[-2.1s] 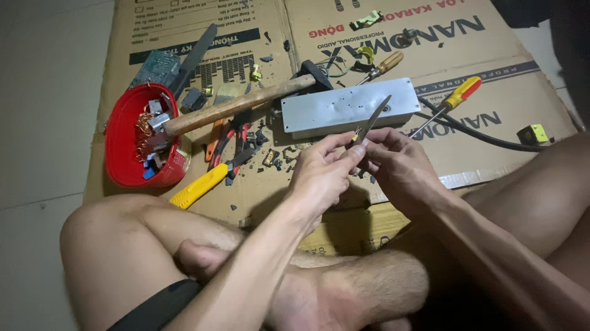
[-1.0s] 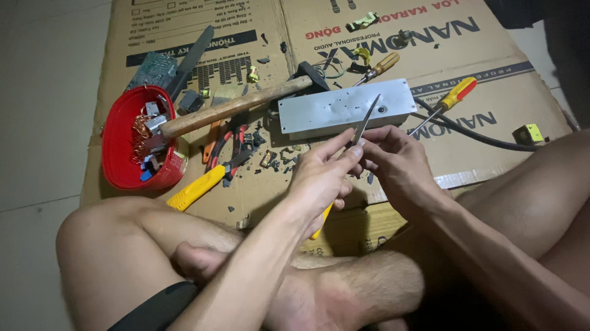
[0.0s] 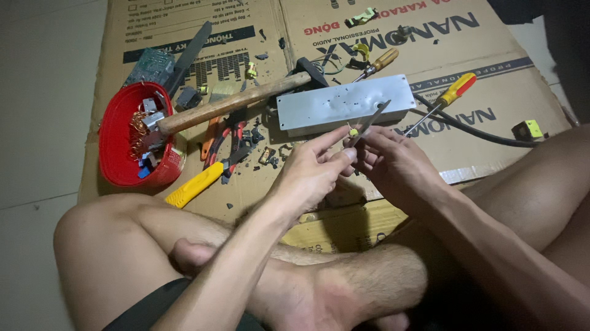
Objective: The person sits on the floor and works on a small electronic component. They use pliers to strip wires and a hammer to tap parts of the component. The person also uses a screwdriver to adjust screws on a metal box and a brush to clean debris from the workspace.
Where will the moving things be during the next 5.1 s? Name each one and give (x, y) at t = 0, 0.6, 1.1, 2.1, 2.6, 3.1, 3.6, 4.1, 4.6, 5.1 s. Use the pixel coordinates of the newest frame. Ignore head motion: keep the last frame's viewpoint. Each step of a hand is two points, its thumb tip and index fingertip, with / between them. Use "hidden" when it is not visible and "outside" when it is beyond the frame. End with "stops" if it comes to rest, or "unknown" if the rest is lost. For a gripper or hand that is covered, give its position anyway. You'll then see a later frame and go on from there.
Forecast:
yellow-handled knife with narrow blade: (353, 143) (357, 144) (365, 140) (361, 141) (356, 140) (326, 154) (352, 141) (356, 139) (358, 136) (340, 140)
left hand: (354, 155)/(346, 129) (360, 154)/(353, 135) (368, 148)/(361, 132) (359, 153)/(357, 134) (354, 148)/(352, 137) (329, 150)/(325, 139) (350, 156)/(350, 134) (352, 147)/(355, 126) (356, 141)/(357, 132) (345, 140)/(345, 143)
right hand: (357, 131)/(351, 129) (362, 131)/(356, 133) (371, 136)/(364, 137) (364, 127)/(360, 130) (363, 132)/(362, 132) (358, 128)/(358, 122) (363, 128)/(360, 127) (360, 126)/(361, 125) (360, 128)/(364, 126) (364, 132)/(357, 120)

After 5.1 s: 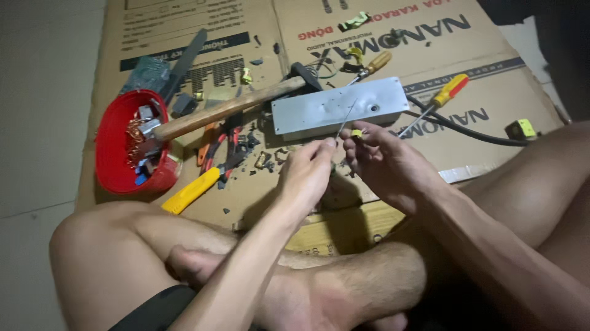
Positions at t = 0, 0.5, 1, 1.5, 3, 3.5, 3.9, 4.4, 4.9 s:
yellow-handled knife with narrow blade: (335, 143) (349, 139) (351, 141) (350, 143) (312, 146) (279, 175) stops
small yellow-taped transformer: (356, 133) (351, 132) (350, 137) (352, 138) (348, 132) (336, 88) (333, 88) (329, 81) (329, 81)
wooden-handled hammer: (234, 106) (234, 106) (234, 106) (234, 106) (234, 106) (232, 97) (264, 92) (315, 109) (328, 105)
left hand: (340, 143)/(340, 145) (344, 142)/(342, 127) (355, 149)/(352, 126) (347, 154)/(347, 136) (309, 155)/(310, 147) (267, 121)/(263, 102) (265, 115)/(259, 104) (325, 142)/(307, 161) (331, 152)/(311, 157)
right hand: (358, 135)/(352, 123) (359, 128)/(349, 121) (362, 127)/(354, 129) (354, 126)/(346, 127) (363, 135)/(357, 137) (351, 101)/(350, 102) (341, 102)/(343, 102) (382, 124)/(382, 121) (371, 131)/(374, 133)

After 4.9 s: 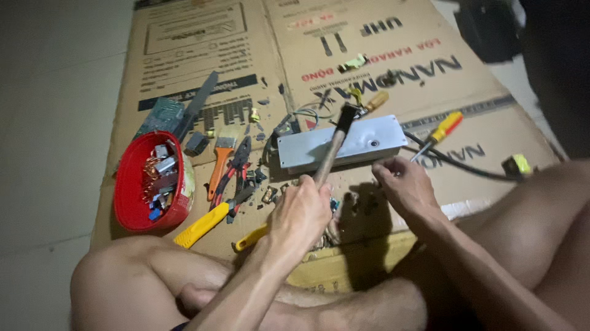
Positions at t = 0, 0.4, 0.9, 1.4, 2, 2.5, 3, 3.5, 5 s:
small yellow-taped transformer: (327, 140) (327, 140) (327, 140) (327, 140) (327, 140) (327, 140) (327, 140) (327, 140) (350, 181)
wooden-handled hammer: (327, 161) (323, 100) (320, 98) (317, 102) (312, 161) (312, 160) (309, 161) (255, 137) (237, 180)
left hand: (333, 195)/(314, 197) (331, 123)/(328, 147) (329, 122)/(324, 148) (324, 127)/(317, 150) (319, 186)/(311, 199) (310, 182)/(306, 196) (315, 189)/(301, 194) (260, 157)/(244, 152) (347, 183)/(349, 178)
right hand: (370, 170)/(374, 170) (366, 172)/(368, 172) (365, 173)/(369, 171) (364, 175)/(366, 174) (364, 175)/(367, 175) (364, 177)/(365, 178) (362, 176)/(365, 175) (336, 150)/(333, 140) (355, 174)/(349, 175)

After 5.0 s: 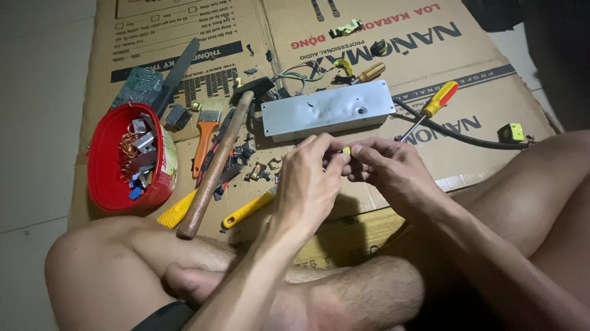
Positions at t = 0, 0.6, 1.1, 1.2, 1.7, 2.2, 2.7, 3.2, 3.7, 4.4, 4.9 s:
left hand: (341, 156)/(343, 151) (342, 161)/(343, 155) (349, 162)/(350, 150) (348, 159)/(350, 148) (342, 147)/(345, 139) (343, 158)/(341, 148) (343, 157)/(345, 153) (338, 166)/(334, 172) (339, 156)/(343, 158) (332, 163)/(345, 163) (335, 162)/(340, 160)
right hand: (350, 147)/(342, 149) (347, 154)/(344, 161) (358, 152)/(348, 157) (361, 150)/(351, 156) (366, 143)/(362, 140) (346, 157)/(346, 144) (356, 152)/(349, 155) (347, 158)/(341, 163) (353, 150)/(344, 156) (348, 151)/(344, 158) (348, 156)/(345, 161)

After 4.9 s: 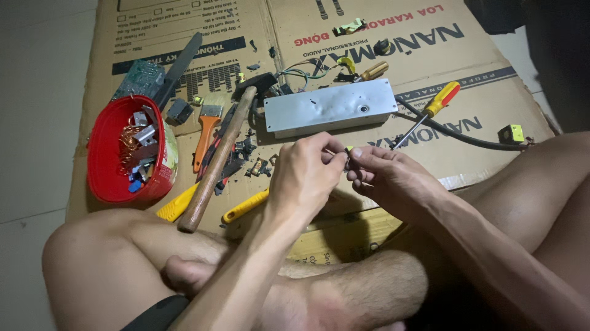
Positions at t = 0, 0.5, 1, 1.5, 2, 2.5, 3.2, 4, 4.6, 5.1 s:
small yellow-taped transformer: (348, 151) (348, 156) (360, 141) (358, 141) (358, 141) (356, 143) (358, 143) (343, 149) (332, 116) (98, 99)
wooden-handled hammer: (223, 149) (223, 149) (223, 149) (223, 149) (223, 149) (223, 149) (223, 149) (223, 149) (235, 123) (298, 101)
left hand: (338, 157)/(343, 156) (348, 157)/(337, 167) (284, 115)/(281, 121) (344, 148)/(353, 144) (349, 152)/(355, 141) (354, 153)/(349, 143) (345, 150)/(353, 143) (324, 152)/(327, 139) (246, 146)/(235, 152) (304, 132)/(294, 155)
right hand: (351, 152)/(347, 158) (350, 157)/(344, 165) (370, 139)/(357, 144) (368, 139)/(354, 152) (362, 139)/(351, 155) (363, 139)/(355, 156) (360, 142)/(352, 156) (344, 145)/(341, 152) (327, 106)/(325, 105) (369, 130)/(372, 132)

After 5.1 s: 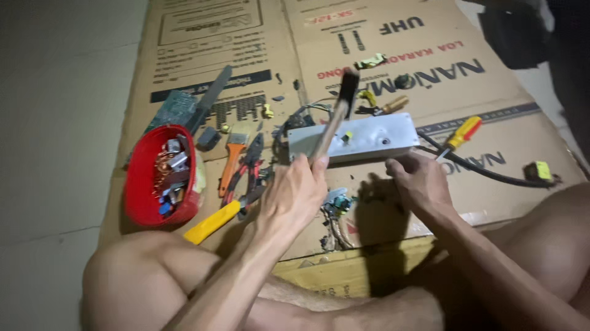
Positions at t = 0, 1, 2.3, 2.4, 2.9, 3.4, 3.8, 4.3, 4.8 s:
wooden-handled hammer: (324, 143) (277, 151) (187, 126) (187, 126) (187, 126) (187, 126) (187, 126) (243, 197) (284, 169)
left hand: (328, 168)/(317, 187) (285, 158)/(289, 178) (145, 136)/(135, 125) (140, 134)/(123, 118) (122, 142)/(125, 143) (171, 110)/(172, 115) (263, 183)/(268, 189) (250, 161)/(265, 184) (294, 189)/(289, 187)
right hand: (389, 163)/(392, 163) (349, 168)/(349, 173) (141, 127)/(130, 127) (130, 123)/(121, 122) (127, 129)/(115, 128) (167, 124)/(173, 112) (290, 169)/(294, 165) (333, 148)/(340, 142) (351, 154)/(352, 146)

